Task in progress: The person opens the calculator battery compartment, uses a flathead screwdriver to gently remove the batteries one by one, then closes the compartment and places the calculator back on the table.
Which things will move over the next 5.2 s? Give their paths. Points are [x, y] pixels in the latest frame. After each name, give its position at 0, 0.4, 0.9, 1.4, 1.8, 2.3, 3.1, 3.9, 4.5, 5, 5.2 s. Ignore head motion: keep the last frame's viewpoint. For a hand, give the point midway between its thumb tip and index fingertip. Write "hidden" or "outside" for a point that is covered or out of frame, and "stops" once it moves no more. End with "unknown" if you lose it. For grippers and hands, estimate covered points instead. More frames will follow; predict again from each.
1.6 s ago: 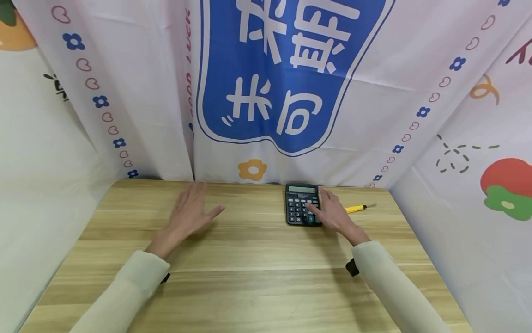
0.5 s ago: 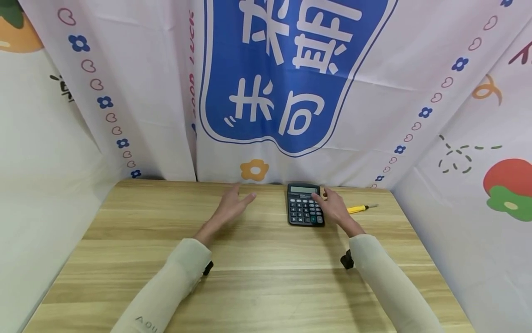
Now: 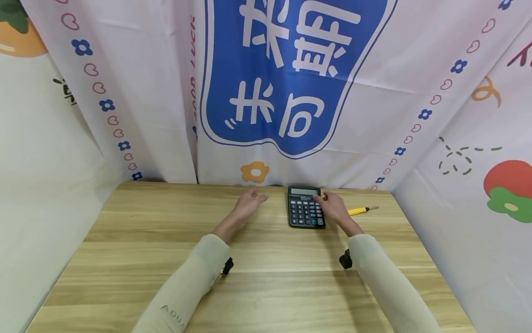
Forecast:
black desktop calculator: [306, 206] [306, 206] [305, 206] [306, 207] [305, 206] [306, 207] [300, 204] [285, 207] [271, 210] [262, 218] [260, 220]
left hand: [255, 192] [264, 195] [273, 197] [285, 200] [286, 200] [284, 199] [278, 199] [263, 204] [247, 209] [237, 216] [235, 219]
right hand: [311, 195] [311, 195] [310, 197] [309, 197] [309, 199] [309, 200] [305, 198] [291, 200] [276, 203] [269, 209] [266, 211]

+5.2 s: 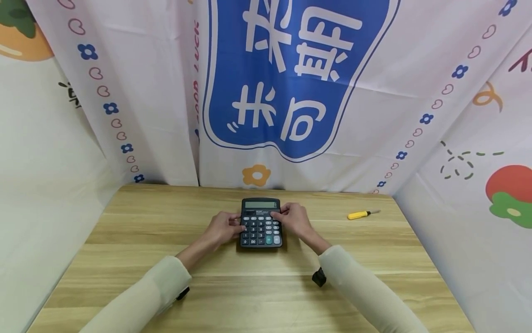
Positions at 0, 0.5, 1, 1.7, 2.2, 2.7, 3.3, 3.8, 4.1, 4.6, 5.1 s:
left hand: [236, 222] [234, 222] [235, 221] [237, 222] [235, 228] [237, 220] [252, 236] stops
right hand: [268, 214] [265, 216] [265, 216] [265, 217] [265, 216] [266, 207] stops

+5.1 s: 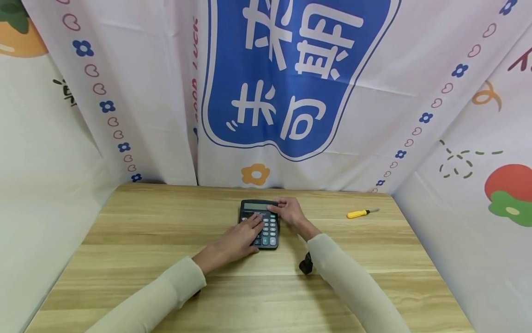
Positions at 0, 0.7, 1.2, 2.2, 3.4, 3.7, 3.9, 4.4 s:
black desktop calculator: [258, 224] [260, 219] [260, 213] [262, 205] [259, 198] [257, 199] [256, 202] [258, 208]
left hand: [255, 236] [256, 231] [251, 219] [253, 209] [249, 198] [247, 199] [246, 201] [245, 206]
right hand: [262, 205] [265, 203] [266, 201] [268, 192] [266, 188] stops

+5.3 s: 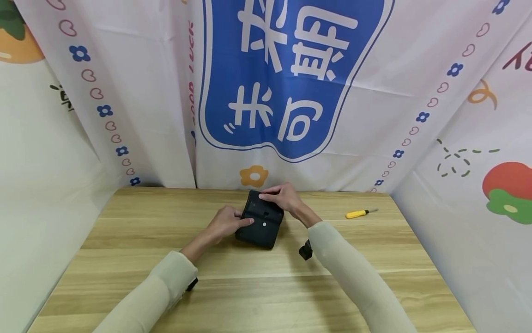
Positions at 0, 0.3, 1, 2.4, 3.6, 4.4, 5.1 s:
black battery cover: [265, 208] [262, 210] [259, 214] [256, 216] [255, 217] stops
left hand: [245, 223] [241, 227] [237, 232] [235, 234] [233, 233] [236, 220] [243, 222]
right hand: [253, 195] [249, 197] [245, 201] [243, 205] [245, 206] [244, 213] [246, 217]

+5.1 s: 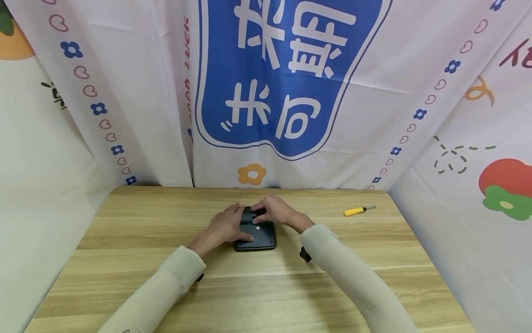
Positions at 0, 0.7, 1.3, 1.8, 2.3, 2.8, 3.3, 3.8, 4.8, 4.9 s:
black battery cover: [250, 216] [251, 216] [252, 215] [252, 214] [252, 211] [251, 210] [250, 210] [254, 206] [264, 201] [265, 200]
right hand: [244, 215] [244, 215] [244, 216] [245, 218] [246, 217] [246, 218] [244, 212] [247, 205] [257, 196] [258, 196]

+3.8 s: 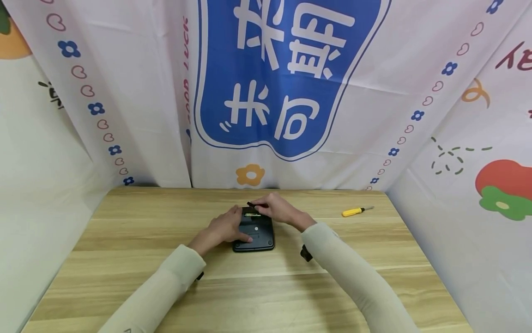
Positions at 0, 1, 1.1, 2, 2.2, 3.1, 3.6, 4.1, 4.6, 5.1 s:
black battery cover: [253, 206] [263, 201] [263, 201] [274, 198] [277, 197] [290, 195] [296, 193] [299, 192] [303, 191] [304, 195]
right hand: [245, 205] [256, 197] [257, 197] [268, 194] [270, 193] [283, 191] [289, 189] [291, 190] [294, 193] [296, 196]

